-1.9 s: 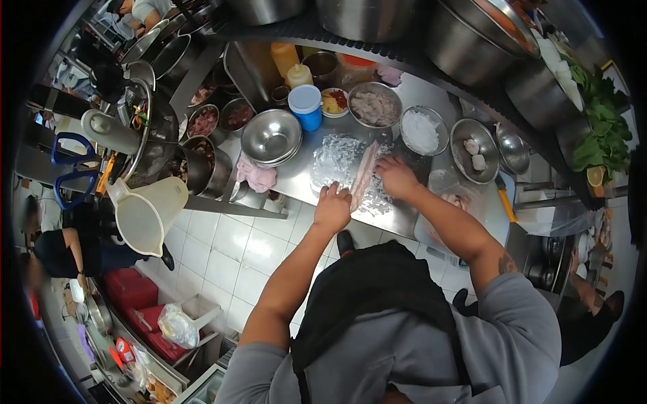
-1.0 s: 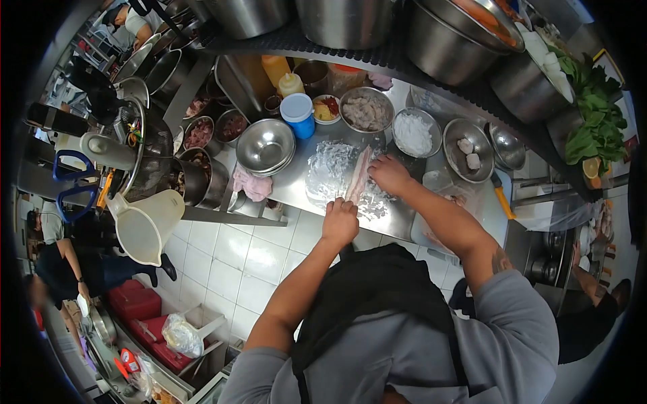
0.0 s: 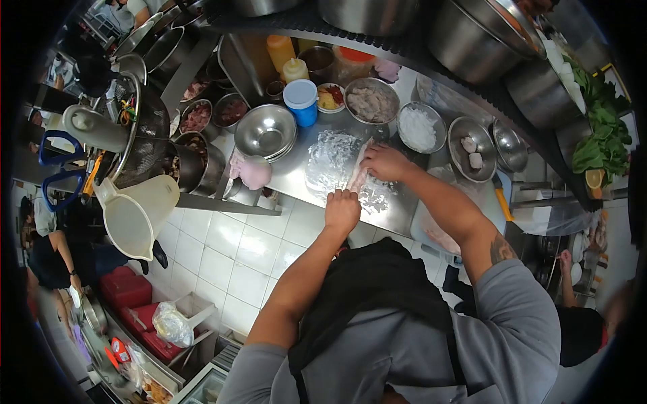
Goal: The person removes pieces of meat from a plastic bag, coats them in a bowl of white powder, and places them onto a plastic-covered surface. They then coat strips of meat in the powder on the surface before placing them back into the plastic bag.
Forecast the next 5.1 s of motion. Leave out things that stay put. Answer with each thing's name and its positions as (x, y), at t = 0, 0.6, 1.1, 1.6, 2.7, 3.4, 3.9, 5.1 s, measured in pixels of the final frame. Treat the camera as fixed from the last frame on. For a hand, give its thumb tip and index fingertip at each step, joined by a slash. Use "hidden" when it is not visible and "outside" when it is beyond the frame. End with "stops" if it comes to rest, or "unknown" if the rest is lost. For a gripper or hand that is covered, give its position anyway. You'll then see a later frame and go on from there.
left hand: (357, 202)/(351, 200) (354, 206)/(354, 198) (347, 218)/(348, 205) (411, 143)/(408, 136) (357, 173)/(359, 169) (358, 200)/(358, 178) unknown
right hand: (374, 173)/(367, 168) (367, 179)/(366, 175) (374, 174)/(367, 167) (428, 135)/(428, 136) (369, 160)/(367, 155) (366, 176)/(366, 159) (399, 143)/(399, 135) (359, 199)/(355, 189)

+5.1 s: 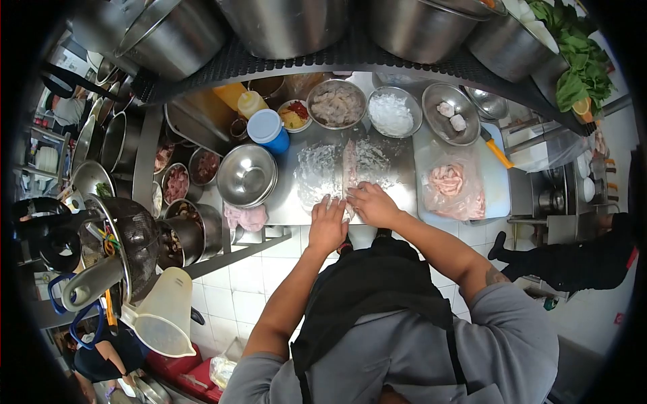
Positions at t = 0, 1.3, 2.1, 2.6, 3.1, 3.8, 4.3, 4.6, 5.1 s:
left hand: (347, 222)/(343, 201) (331, 220)/(326, 199) (350, 213)/(345, 192) (327, 209)/(324, 204) (329, 210)/(328, 205) (310, 221)/(309, 218) (314, 223)/(311, 219) (302, 236)/(301, 233) (309, 233)/(307, 229)
right hand: (359, 207)/(351, 198) (351, 207)/(351, 205) (357, 155)/(352, 142) (342, 105)/(348, 101) (337, 100)/(342, 90) (387, 107)/(388, 107) (347, 103)/(343, 98) (322, 107)/(321, 100) (320, 111)/(321, 102)

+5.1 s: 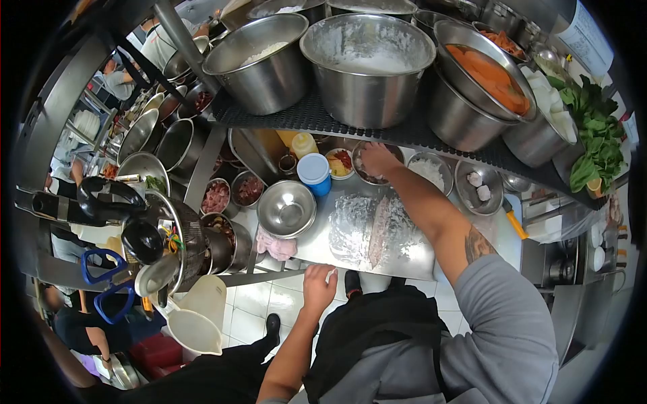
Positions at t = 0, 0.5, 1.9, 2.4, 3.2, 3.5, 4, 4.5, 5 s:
small pale piece of raw meat: hidden hidden hidden hidden (426, 176) (424, 179) (420, 184) (375, 250) (376, 252)
left hand: (334, 273)/(333, 269) (334, 277)/(333, 275) (337, 272)/(336, 271) (336, 276)/(334, 275) (419, 189)/(416, 182) (422, 183)/(420, 183) (412, 188)/(412, 182) (372, 255)/(369, 245) (370, 256)/(371, 245)
right hand: (364, 165)/(366, 157) (375, 155)/(379, 152) (422, 183)/(425, 178) (423, 184)/(422, 176) (432, 177)/(428, 170) (441, 171)/(441, 168) (423, 188)/(421, 185) (381, 255)/(383, 245) (382, 261)/(385, 248)

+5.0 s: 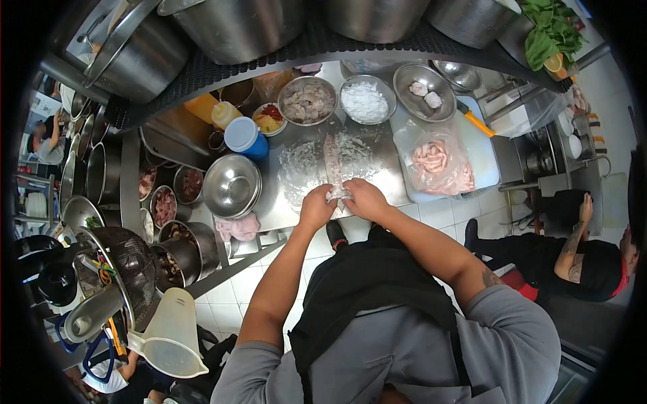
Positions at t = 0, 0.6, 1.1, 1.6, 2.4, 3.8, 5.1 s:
left hand: (334, 200)/(330, 189) (334, 194)/(329, 183) (335, 198)/(333, 189) (335, 200)/(332, 190) (331, 197)/(331, 184) (329, 183)/(328, 172) (332, 176)/(329, 163)
right hand: (348, 201)/(346, 186) (343, 190)/(342, 182) (344, 210)/(346, 205) (342, 192)/(340, 185) (345, 194)/(342, 183) (343, 182)/(339, 171) (342, 167)/(339, 158)

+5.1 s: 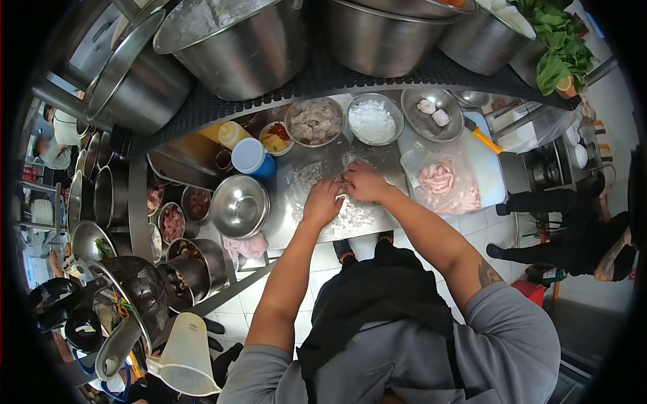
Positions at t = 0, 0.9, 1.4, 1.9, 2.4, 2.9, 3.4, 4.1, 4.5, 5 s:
long pink strip of raw meat: (342, 185) (342, 177) (341, 180) (354, 175) (386, 111) (365, 124) (364, 121) (363, 121) (364, 121) (365, 114)
left hand: (339, 198)/(337, 185) (339, 186)/(337, 173) (332, 183)/(339, 177) (339, 176)/(348, 171) (332, 204)/(332, 202) (330, 241)/(330, 239) (328, 249)/(329, 246) (328, 249)/(331, 248) (333, 244)/(334, 242) (362, 153)/(357, 147)
right hand: (350, 189)/(346, 179) (343, 177)/(344, 168) (350, 184)/(347, 177) (365, 175)/(353, 162) (385, 113)/(388, 99) (375, 137)/(364, 118) (378, 130)/(364, 114) (377, 130)/(364, 116) (379, 131)/(363, 117) (372, 122)/(367, 101)

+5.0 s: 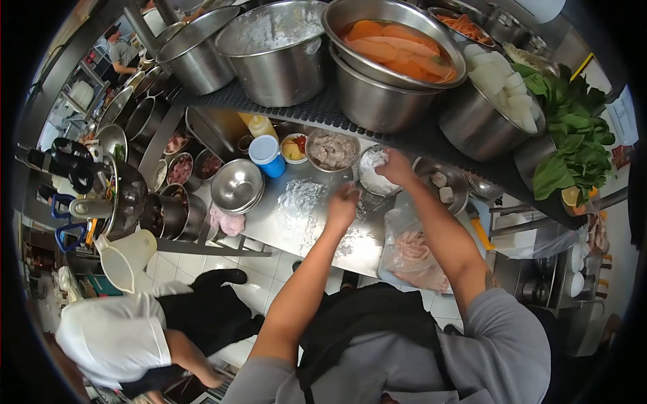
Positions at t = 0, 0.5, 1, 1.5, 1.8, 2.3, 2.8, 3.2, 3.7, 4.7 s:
long pink strip of raw meat: (377, 162) (386, 167) (388, 167) (390, 167) (390, 165) (391, 166) (393, 167) (394, 169) (396, 174) (441, 180)
left hand: (355, 192)/(354, 186) (377, 162)/(379, 158) (375, 162)/(382, 158) (377, 163)/(384, 159) (377, 161)/(383, 157) (381, 163)/(386, 157) (385, 167)/(387, 159) (384, 168)/(389, 164) (384, 174)/(389, 171) (356, 196)/(352, 185)
right hand: (379, 170)/(384, 151) (391, 180)/(395, 163) (391, 176)/(395, 160) (392, 181)/(394, 159) (391, 175)/(394, 157) (390, 175)/(393, 160) (398, 174)/(393, 164) (400, 174)/(396, 165) (399, 183)/(398, 169) (440, 176)/(444, 168)

